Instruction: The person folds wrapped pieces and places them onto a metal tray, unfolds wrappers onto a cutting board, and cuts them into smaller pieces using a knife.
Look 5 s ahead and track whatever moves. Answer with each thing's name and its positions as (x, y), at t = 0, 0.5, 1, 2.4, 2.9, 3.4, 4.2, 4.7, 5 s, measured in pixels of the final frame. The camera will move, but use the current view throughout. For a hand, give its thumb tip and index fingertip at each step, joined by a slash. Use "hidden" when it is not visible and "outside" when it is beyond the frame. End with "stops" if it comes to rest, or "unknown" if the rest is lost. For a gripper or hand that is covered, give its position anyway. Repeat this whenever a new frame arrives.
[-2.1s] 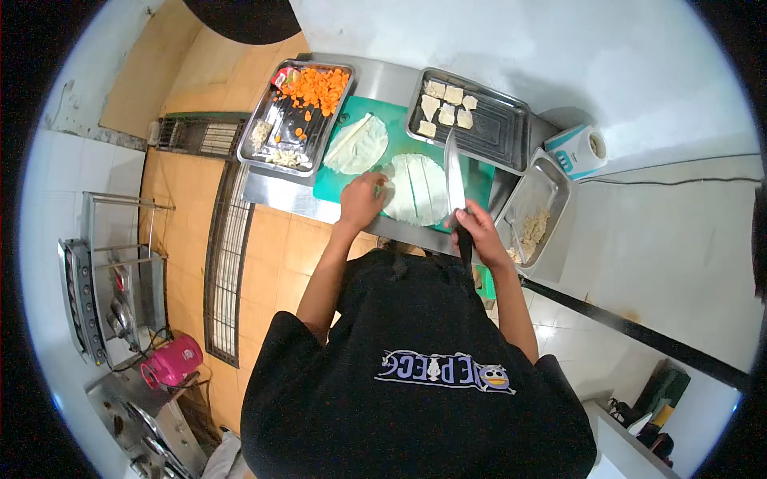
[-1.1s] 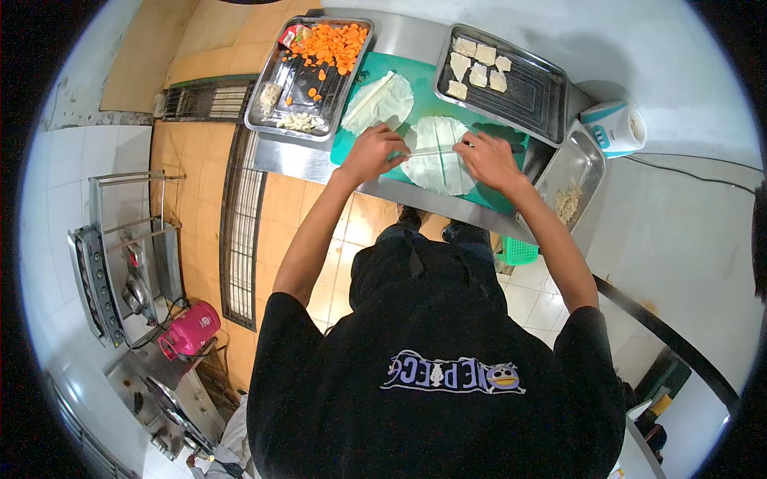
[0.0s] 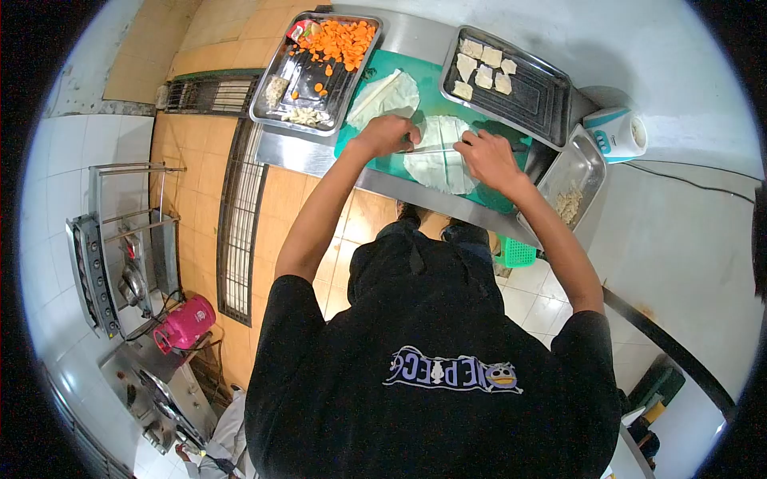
kitchen knife with black handle: (453, 148) (453, 146) (453, 147) (457, 146) (464, 147) (452, 147) (462, 146) (465, 146) (473, 147)
right hand: (470, 155)/(460, 149) (473, 155)/(462, 148) (472, 155)/(463, 149) (478, 158)/(466, 148) (482, 156)/(473, 148) (471, 161)/(461, 153) (483, 162)/(472, 152) (487, 158)/(476, 150) (491, 158)/(481, 151)

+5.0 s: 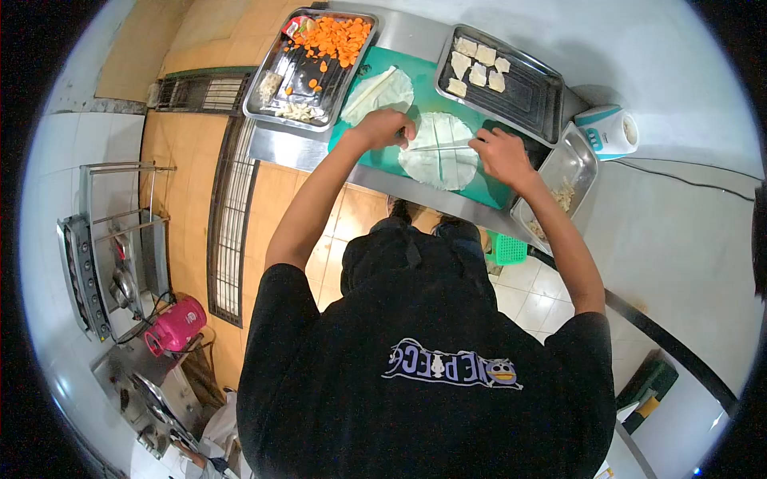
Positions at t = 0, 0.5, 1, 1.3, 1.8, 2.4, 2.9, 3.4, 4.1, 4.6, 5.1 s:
kitchen knife with black handle: (467, 144) (461, 144) (458, 146) (467, 145) (469, 146) (469, 145) (470, 146) (470, 145) (477, 145) (472, 143) (483, 141)
left hand: (402, 147)/(406, 138) (402, 146)/(407, 137) (403, 146)/(407, 137) (401, 146)/(412, 135) (401, 147)/(427, 137) (401, 144)/(431, 144) (402, 147)/(431, 144) (412, 160)/(431, 140) stops
right hand: (485, 154)/(475, 147) (477, 153)/(467, 146) (475, 155)/(464, 146) (485, 155)/(474, 147) (486, 155)/(475, 148) (486, 155)/(476, 148) (487, 155)/(478, 148) (487, 155)/(476, 147) (493, 153)/(485, 145) (489, 152)/(479, 144) (501, 150)/(489, 140)

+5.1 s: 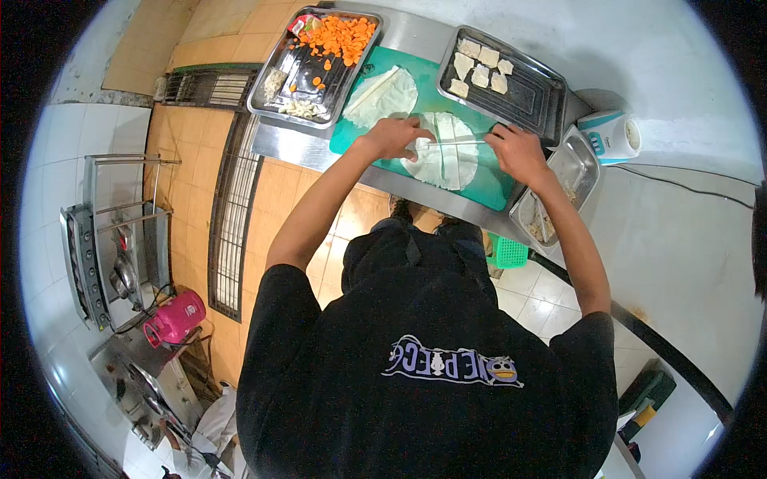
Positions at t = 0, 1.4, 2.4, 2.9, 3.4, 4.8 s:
kitchen knife with black handle: (483, 141) (493, 143) (461, 207) (466, 186) (449, 197) (391, 158)
left hand: (412, 159)/(432, 139) (412, 159)/(432, 139) (408, 162)/(437, 147) (413, 162)/(436, 146) (428, 161)/(438, 144) (414, 142)/(438, 147)
right hand: (501, 151)/(490, 141) (505, 149)/(498, 140) (458, 211)/(461, 192) (467, 197)/(466, 183) (452, 208)/(456, 177) (398, 153)/(389, 149)

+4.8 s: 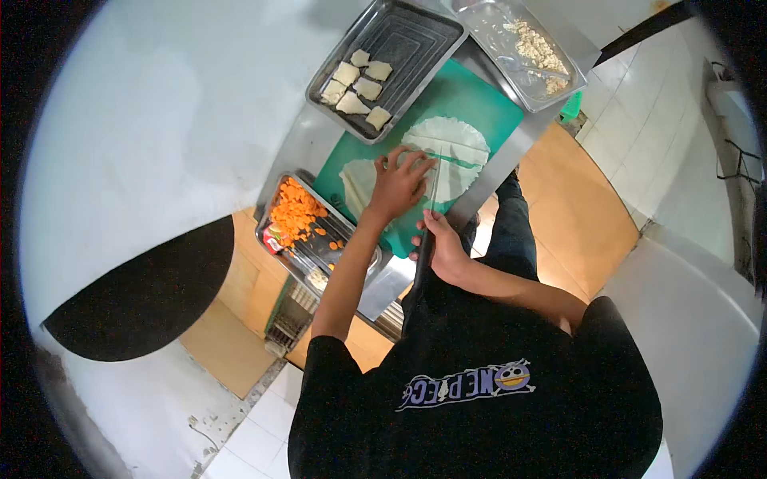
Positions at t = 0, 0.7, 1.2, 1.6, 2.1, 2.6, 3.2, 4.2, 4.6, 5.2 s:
kitchen knife with black handle: (430, 216) (428, 211) (423, 212) (423, 208) (421, 213) (421, 219) (427, 219) (422, 218) (463, 220) (505, 173)
right hand: (427, 210)/(420, 213) (426, 207)/(421, 214) (420, 209)/(415, 216) (419, 208)/(413, 217) (417, 211)/(413, 221) (418, 214)/(413, 224) (424, 215)/(420, 223) (421, 213)/(416, 222) (460, 202)/(455, 218) (509, 185)/(485, 182)

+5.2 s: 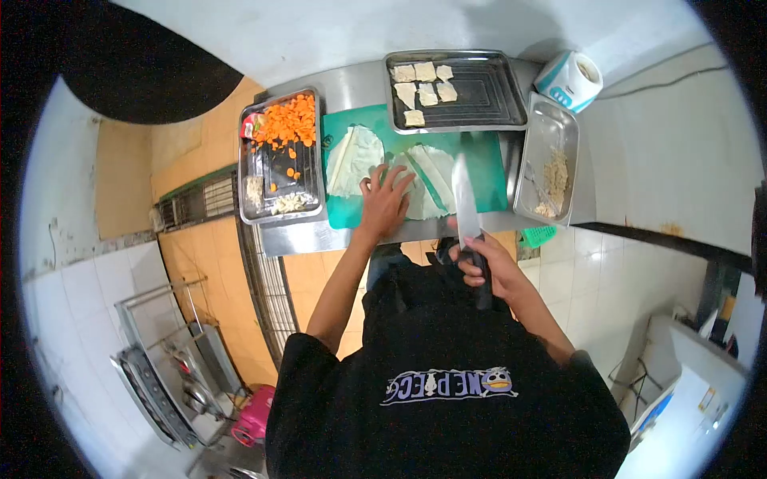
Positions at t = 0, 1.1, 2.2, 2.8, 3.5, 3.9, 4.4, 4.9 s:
kitchen knife with black handle: (470, 228) (457, 157) (464, 144) (467, 149) stops
pale green wrapper half: (437, 175) (445, 172) (450, 171) stops
left hand: (405, 197)/(412, 175) (442, 181)/(422, 168) (442, 196)/(443, 177) (433, 162)/(420, 145) (444, 169)/(424, 146) (439, 179)/(434, 164) (443, 192)/(434, 168) (443, 197)/(448, 178)
right hand: (467, 237)/(450, 223) (451, 170)/(457, 157) (465, 169)/(473, 161) stops

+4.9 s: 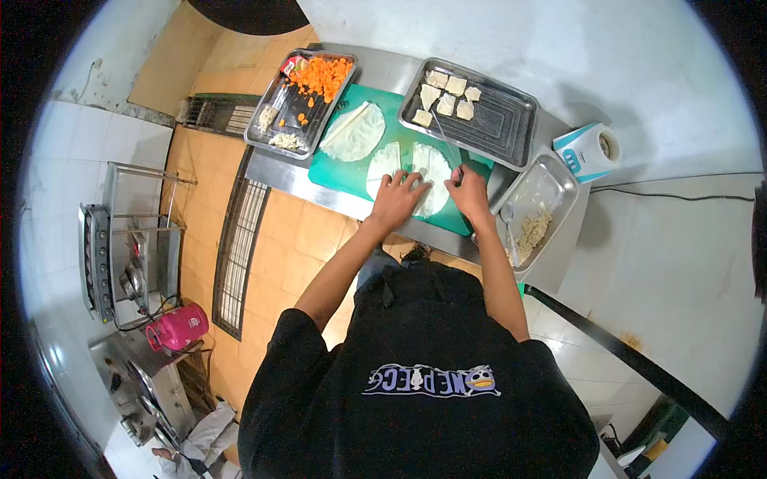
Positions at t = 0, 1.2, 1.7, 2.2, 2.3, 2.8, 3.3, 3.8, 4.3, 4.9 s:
kitchen knife with black handle: (455, 165) (463, 184) (459, 184) (456, 181) (454, 181) (454, 179) (461, 184) stops
left hand: (414, 197)/(427, 183) (434, 218)/(430, 192) stops
right hand: (447, 182)/(455, 178) (471, 191)/(468, 182) (472, 192)/(465, 182) (472, 187)/(466, 180) (473, 186)/(464, 179) (470, 185)/(464, 179) (479, 192)/(469, 183) stops

